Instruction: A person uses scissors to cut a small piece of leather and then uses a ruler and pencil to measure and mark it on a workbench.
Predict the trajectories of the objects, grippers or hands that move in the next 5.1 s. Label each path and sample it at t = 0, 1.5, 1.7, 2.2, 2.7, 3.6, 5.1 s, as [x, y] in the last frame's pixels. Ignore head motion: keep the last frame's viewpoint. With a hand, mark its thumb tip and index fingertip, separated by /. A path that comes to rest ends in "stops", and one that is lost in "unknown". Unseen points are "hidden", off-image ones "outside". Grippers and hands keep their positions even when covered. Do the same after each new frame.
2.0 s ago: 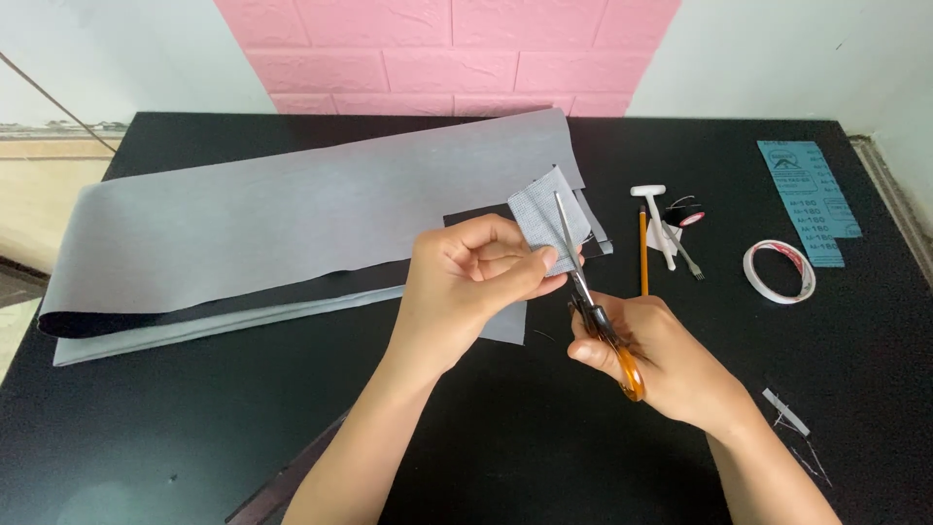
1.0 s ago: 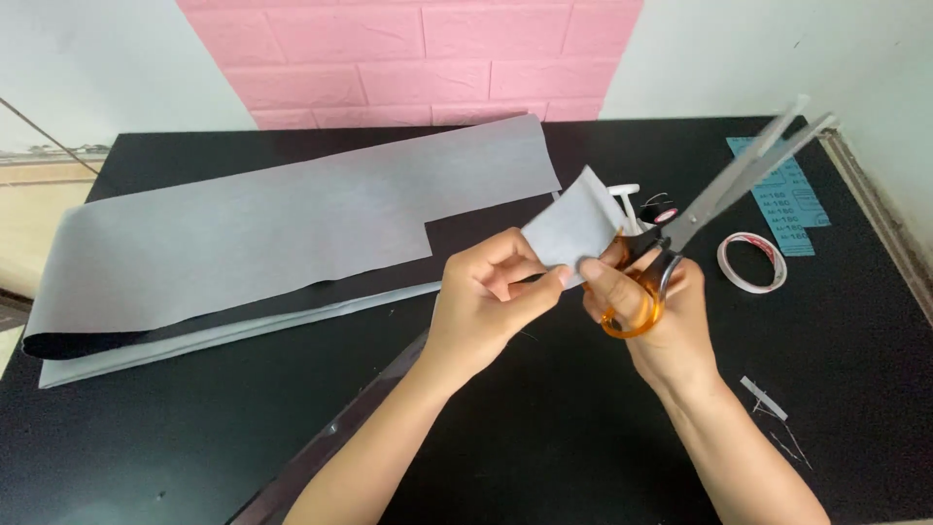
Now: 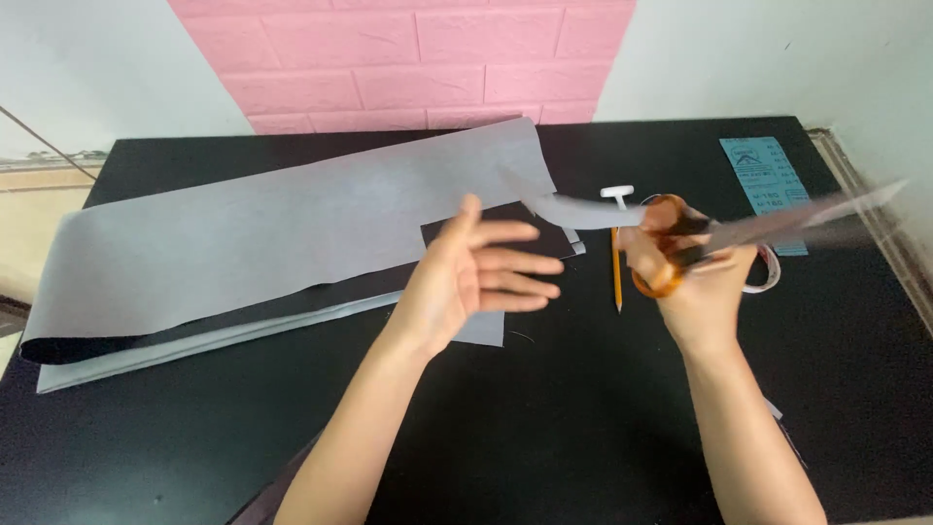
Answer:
orange-handled scissors: [722, 238] [589, 211] [575, 230] [572, 203] [662, 212] [551, 266] [542, 265]
notched leather piece with two tabs: [576, 211] [508, 232] [495, 225] [482, 207] [574, 276] [504, 266] [497, 268]
left hand: [467, 204]/[537, 237] [491, 224]/[496, 202] [481, 220]/[484, 195] [463, 224]/[488, 206] [509, 249]/[559, 233] [526, 252]/[516, 244] [521, 258]/[511, 255]
right hand: [610, 231]/[630, 225] [582, 238]/[594, 232] [566, 244]/[583, 242] [571, 223]/[567, 220] [587, 262]/[617, 287] [537, 326]/[545, 333] [536, 319]/[532, 330]

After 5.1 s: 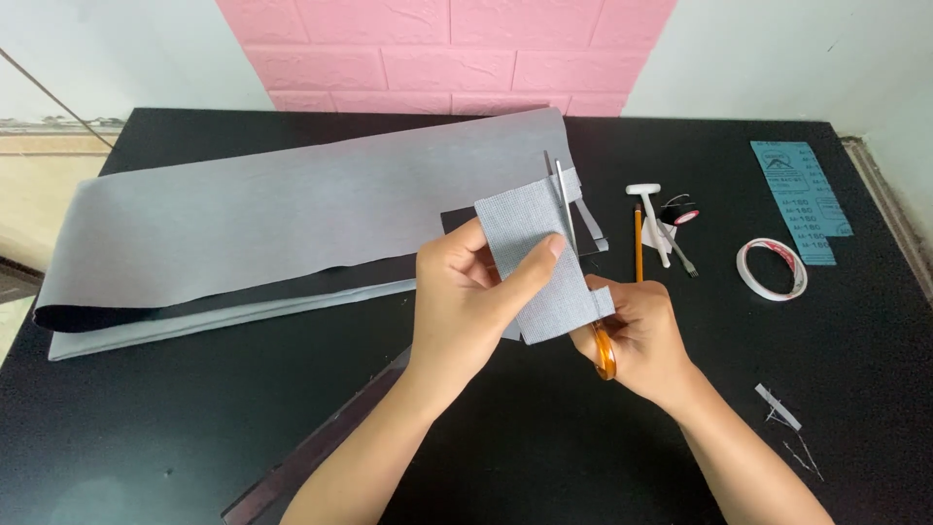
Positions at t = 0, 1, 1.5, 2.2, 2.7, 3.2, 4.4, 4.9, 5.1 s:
orange-handled scissors: [576, 260] [584, 263] [582, 261] [712, 225] [760, 209] [725, 250] [561, 240] stops
notched leather piece with two tabs: [539, 260] [555, 280] [553, 278] [587, 303] [559, 270] [565, 292] [479, 298] [484, 317] [484, 316]
small rectangular leather piece: [512, 331] [512, 331] [512, 331] [512, 331] [512, 331] [512, 331] [512, 331] [475, 347] [476, 337]
left hand: [567, 251]/[554, 247] [572, 253]/[561, 246] [573, 252]/[560, 246] [624, 280]/[609, 277] [584, 241]/[570, 247] [579, 281]/[603, 306] [466, 293]/[468, 268] [466, 308]/[438, 297] [468, 312]/[444, 300]
right hand: [566, 315]/[561, 326] [562, 324]/[561, 331] [558, 325]/[562, 332] [624, 270]/[626, 268] [665, 246]/[662, 261] [624, 322]/[621, 305] [504, 289]/[503, 286] [515, 311]/[515, 307] [513, 313]/[512, 306]

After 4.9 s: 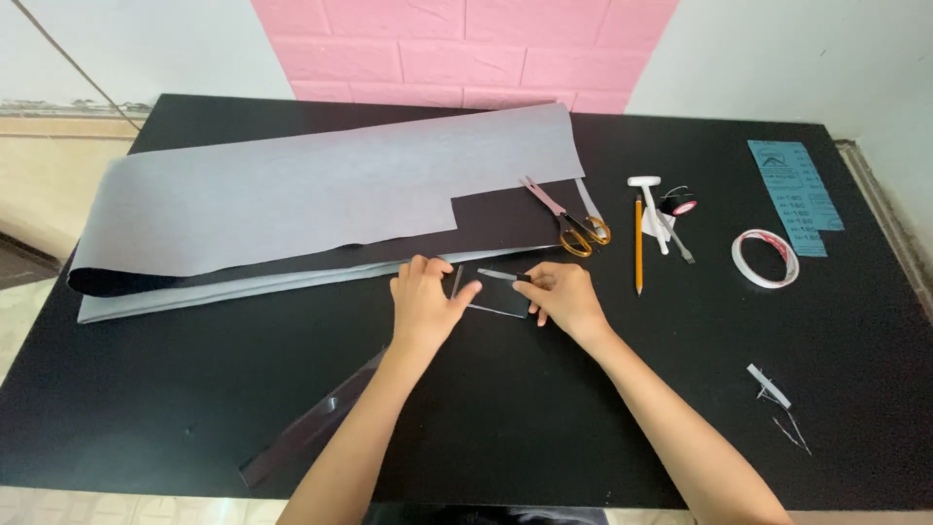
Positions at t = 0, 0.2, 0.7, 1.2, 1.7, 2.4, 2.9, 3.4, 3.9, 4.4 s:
notched leather piece with two tabs: [493, 293] [492, 293] [518, 297] [508, 276] [510, 273] [513, 273] [513, 274] [506, 268] [497, 257] [525, 224]
small rectangular leather piece: [493, 287] [493, 286] [521, 288] [510, 264] [511, 261] [514, 261] [513, 263] [511, 257] [512, 249] [539, 218]
left hand: [476, 284]/[449, 274] [477, 290]/[455, 278] [500, 292]/[483, 263] [487, 277]/[478, 257] [478, 275]/[476, 267] [481, 275]/[478, 262] [482, 275]/[479, 261] [500, 280]/[494, 268] [473, 250]/[491, 270] [496, 206]/[508, 224]
right hand: [522, 288]/[522, 285] [520, 289]/[519, 284] [518, 273]/[520, 256] [593, 226]/[567, 241] [535, 267]/[535, 274] [546, 256]/[544, 254] [540, 265]/[540, 263] [535, 266]/[536, 274] [526, 276]/[525, 281] [561, 264]/[544, 261]

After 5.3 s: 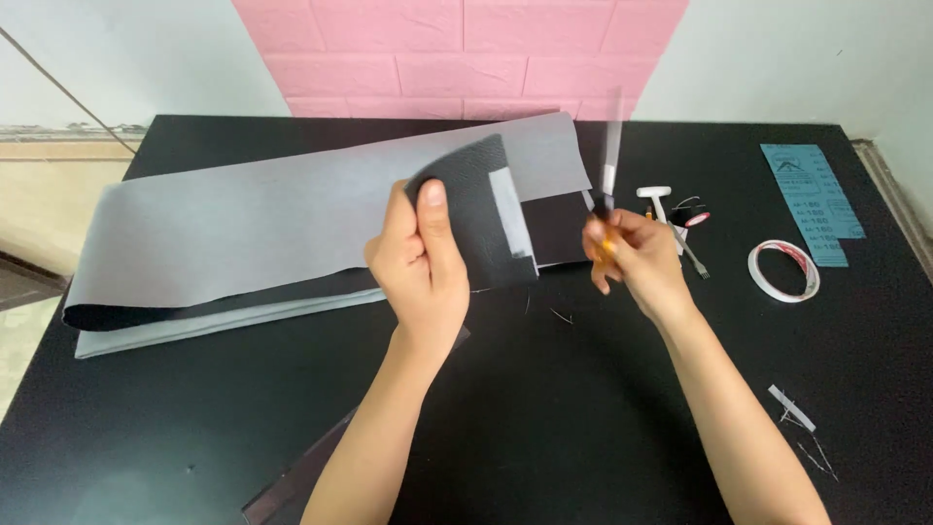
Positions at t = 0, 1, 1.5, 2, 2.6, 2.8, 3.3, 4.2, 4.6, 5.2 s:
orange-handled scissors: [605, 204] [547, 303] [542, 298] [541, 297] [542, 294] [541, 293] [539, 290] [561, 292] stops
notched leather piece with two tabs: [475, 216] [461, 214] [459, 213] [456, 213] [456, 214] [456, 213] [457, 215] [499, 234] stops
small rectangular leather piece: [497, 213] [485, 212] [483, 211] [482, 213] [481, 213] [480, 213] [482, 213] [522, 231] stops
left hand: [423, 192]/[448, 226] [404, 205]/[438, 229] [402, 204]/[437, 231] [400, 203]/[435, 228] [396, 203]/[433, 235] [397, 202]/[431, 238] [400, 204]/[436, 234] [446, 213]/[478, 244] [445, 218]/[477, 233] [444, 220]/[478, 232]
right hand: [587, 224]/[589, 237] [538, 361]/[547, 363] [531, 356]/[546, 361] [527, 357]/[544, 360] [529, 354]/[548, 358] [529, 351]/[549, 358] [526, 345]/[549, 357] [538, 330]/[559, 353] stops

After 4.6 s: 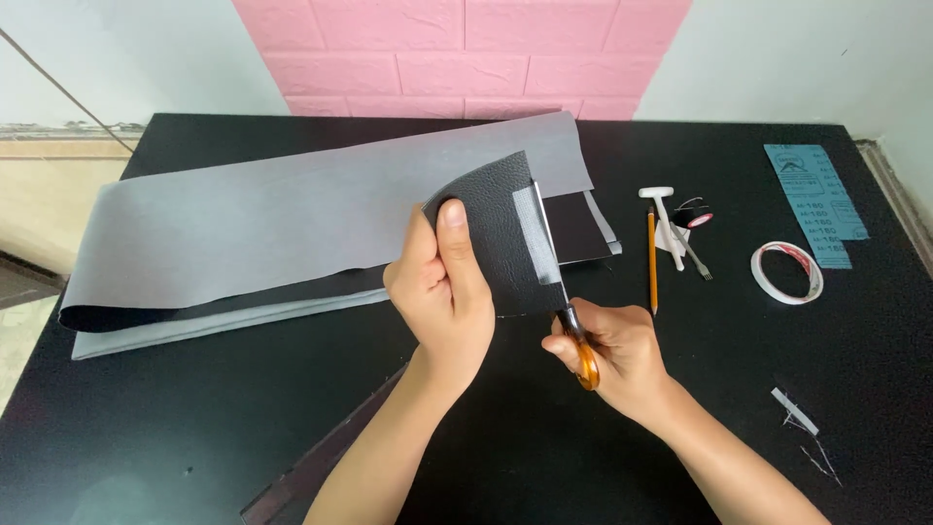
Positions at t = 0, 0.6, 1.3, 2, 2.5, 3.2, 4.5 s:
orange-handled scissors: [563, 293] [563, 291] [580, 282] [586, 276] [610, 279] [597, 270] [606, 273]
notched leather piece with two tabs: [500, 239] [500, 239] [529, 247] [534, 252] [537, 253] [552, 263] [559, 268]
small rectangular leather piece: [525, 236] [525, 236] [550, 247] [558, 251] [560, 252] [574, 260] [581, 267]
left hand: [446, 222]/[478, 237] [444, 224]/[479, 236] [479, 216]/[505, 252] [485, 226]/[516, 252] [489, 227]/[519, 252] [503, 228]/[533, 256] [518, 234]/[541, 259]
right hand: [541, 331]/[559, 354] [539, 330]/[559, 355] [549, 326]/[562, 356] [560, 323]/[564, 349] [581, 324]/[579, 352] [568, 316]/[573, 328] [570, 308]/[577, 325]

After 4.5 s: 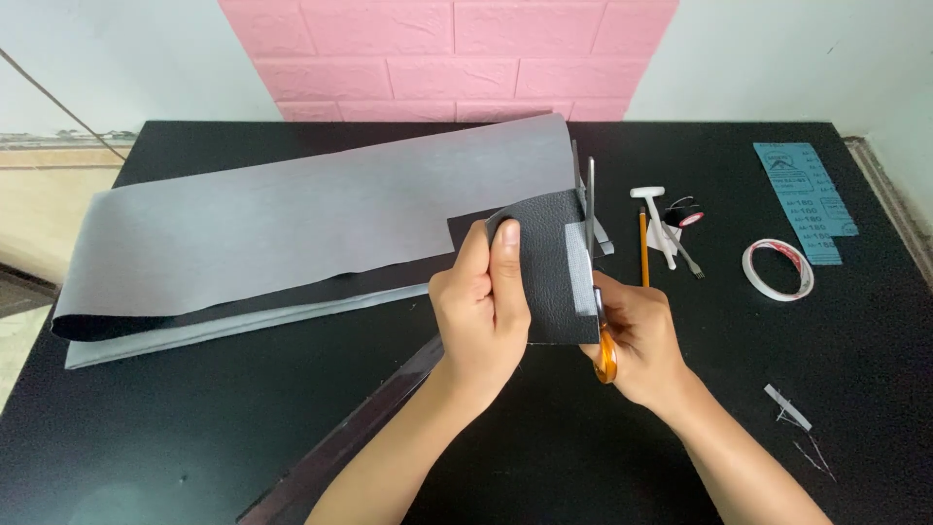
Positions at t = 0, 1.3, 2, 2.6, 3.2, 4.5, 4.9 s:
orange-handled scissors: [595, 274] [605, 262] [639, 236] [653, 232] [680, 227] [567, 283] [571, 290]
notched leather piece with two tabs: [547, 270] [547, 266] [513, 240] [531, 249] [545, 215] [461, 196] [462, 196]
small rectangular leather piece: [569, 268] [567, 265] [532, 236] [554, 241] [573, 214] [496, 187] [497, 187]
left hand: [506, 237]/[529, 261] [506, 236]/[531, 256] [464, 224]/[491, 250] [484, 232]/[511, 256] [596, 271]/[572, 293] [530, 239]/[506, 297] [530, 238]/[508, 295]
right hand: [559, 309]/[567, 325] [573, 298]/[578, 327] [565, 301]/[571, 284] [578, 285]/[585, 297] [592, 273]/[605, 296] [544, 349]/[571, 346] [550, 348]/[577, 349]

